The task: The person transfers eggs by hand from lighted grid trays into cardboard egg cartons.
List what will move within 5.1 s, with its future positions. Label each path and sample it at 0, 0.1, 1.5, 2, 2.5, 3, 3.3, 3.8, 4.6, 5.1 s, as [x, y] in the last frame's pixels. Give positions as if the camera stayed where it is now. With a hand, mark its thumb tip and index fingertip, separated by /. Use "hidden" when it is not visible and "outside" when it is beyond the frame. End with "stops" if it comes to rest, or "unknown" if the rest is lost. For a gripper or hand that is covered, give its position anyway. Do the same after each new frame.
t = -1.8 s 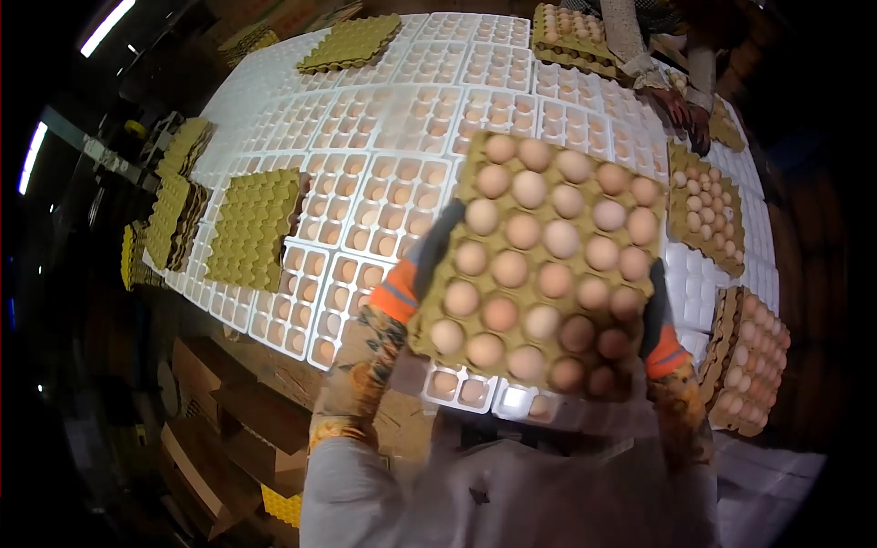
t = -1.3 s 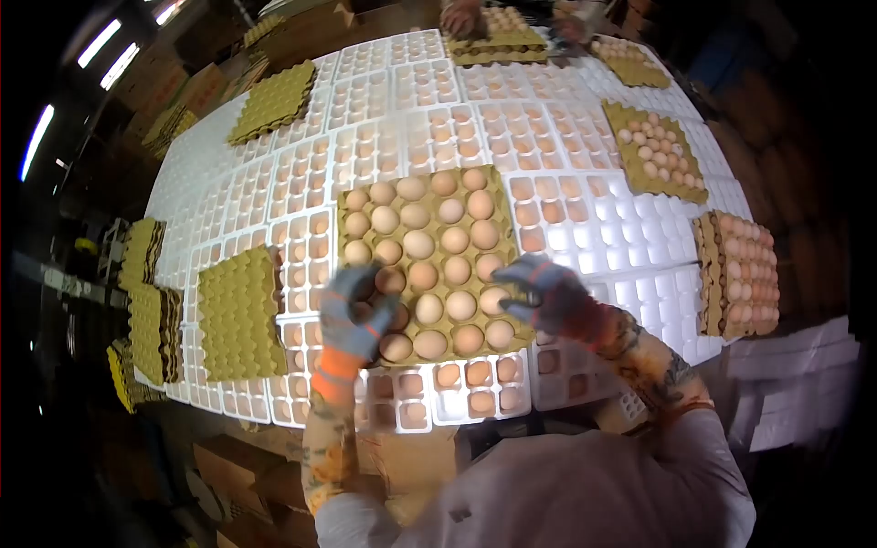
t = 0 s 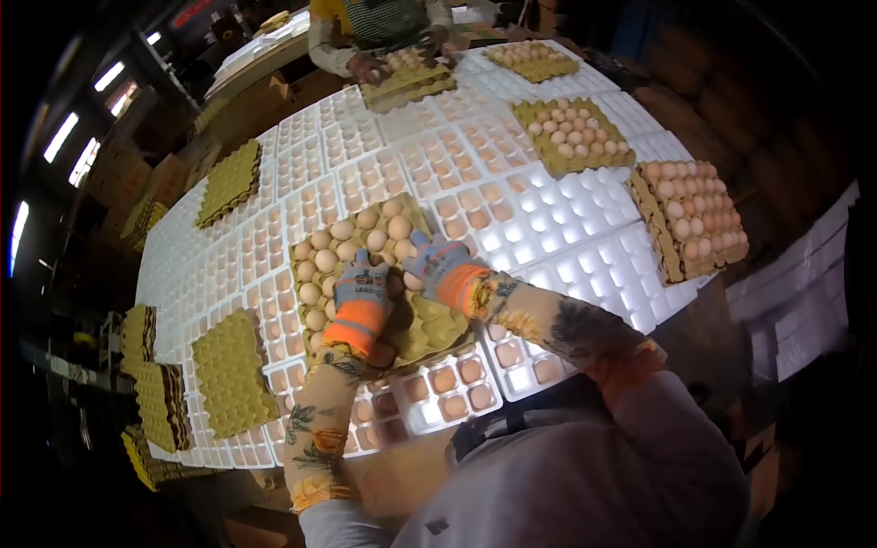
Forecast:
pale egg: [381, 355] [381, 355] [381, 355] [381, 355] [381, 355] [381, 355] [381, 355] [381, 355] [349, 368] [327, 377]
left hand: [385, 296]/[386, 273] [387, 293]/[381, 269] [421, 298]/[389, 286] [346, 314]/[326, 300] [362, 310]/[354, 285] [347, 286]/[339, 262] [459, 273]/[440, 246] [536, 310]/[526, 285] [392, 370]/[381, 340] [339, 374]/[324, 360]
right hand: [428, 285]/[413, 259] [428, 286]/[423, 252] [497, 226]/[490, 209] [411, 209]/[405, 213] [382, 238]/[377, 218] [476, 194]/[480, 186] [515, 239]/[509, 227] [559, 254]/[547, 242] [401, 236]/[384, 221] [387, 206]/[377, 187]

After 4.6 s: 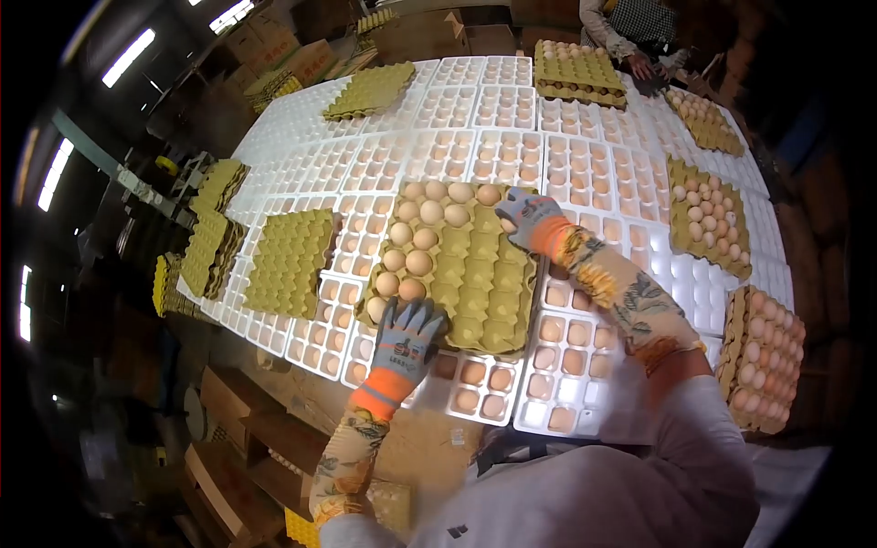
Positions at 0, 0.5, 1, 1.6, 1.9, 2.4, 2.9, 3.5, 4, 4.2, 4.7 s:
brown egg: [386, 284] [386, 284] [386, 284] [386, 284] [386, 284] [386, 284] [386, 284] [386, 284] [367, 273] [360, 268] [388, 258]
brown egg: [418, 262] [418, 262] [418, 262] [418, 262] [418, 262] [418, 262] [418, 262] [421, 249] [423, 238] [478, 225] hidden
pale egg: [396, 319] [372, 316] hidden hidden hidden hidden hidden hidden hidden hidden hidden
left hand: [435, 345]/[442, 315] [386, 324]/[381, 304] [398, 332]/[407, 307] [402, 298]/[411, 272] [425, 402]/[421, 372] [577, 396]/[578, 373] [561, 409]/[573, 389] [393, 314]/[364, 298] [379, 305]/[387, 282] [345, 276]/[350, 248] [382, 268]/[381, 241]
right hand: [511, 229]/[503, 206] [513, 194]/[512, 171] [484, 196]/[497, 172] [559, 404]/[579, 381] [572, 418]/[590, 398] [596, 413]/[608, 389] [621, 367]/[631, 341] [409, 274]/[407, 255] [416, 241]/[417, 227] [450, 197]/[445, 184] [478, 216]/[495, 194]

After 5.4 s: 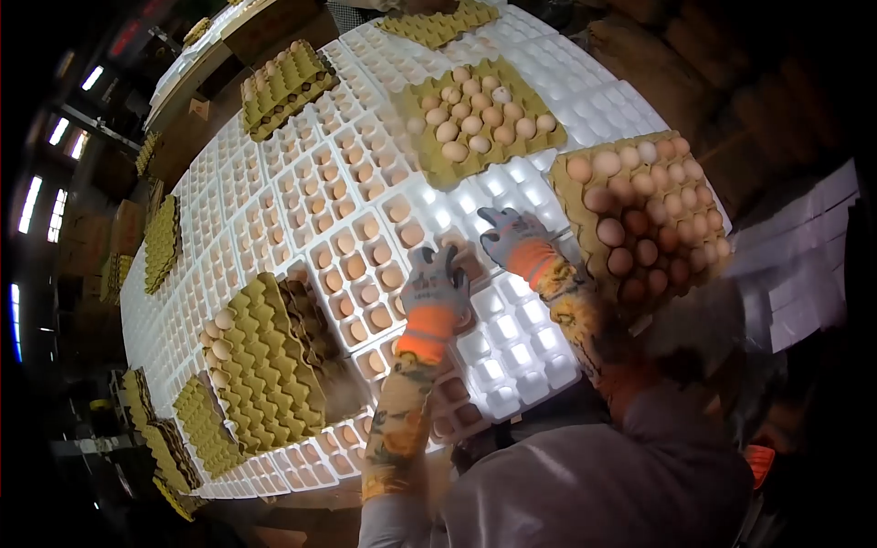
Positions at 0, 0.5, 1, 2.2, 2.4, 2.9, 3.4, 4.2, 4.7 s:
brown egg: [214, 329] [214, 329] [214, 329] [214, 329] [214, 329] [214, 329] [214, 329] [303, 347] [408, 359]
brown egg: [212, 358] [212, 358] [212, 358] [212, 358] [212, 358] [212, 358] [198, 363] [175, 406] [425, 465]
brown egg: [220, 379] [220, 379] [220, 379] [212, 386] [213, 391] [191, 398] [191, 409] [192, 429] [410, 469]
left hand: [465, 278]/[453, 252] [452, 354]/[439, 332] [398, 415]/[388, 401] [219, 391]/[211, 379] [224, 392]/[213, 382] [175, 392]/[184, 384] [199, 369]/[189, 356] [172, 422]/[174, 394] [430, 478]/[421, 457]
right hand: [490, 232]/[482, 212] [500, 286]/[485, 270] [506, 345]/[504, 326] [479, 302]/[488, 288] [484, 307]/[490, 291] [335, 316]/[336, 306] [201, 328]/[208, 316] [213, 334]/[204, 314] [404, 364]/[408, 337]

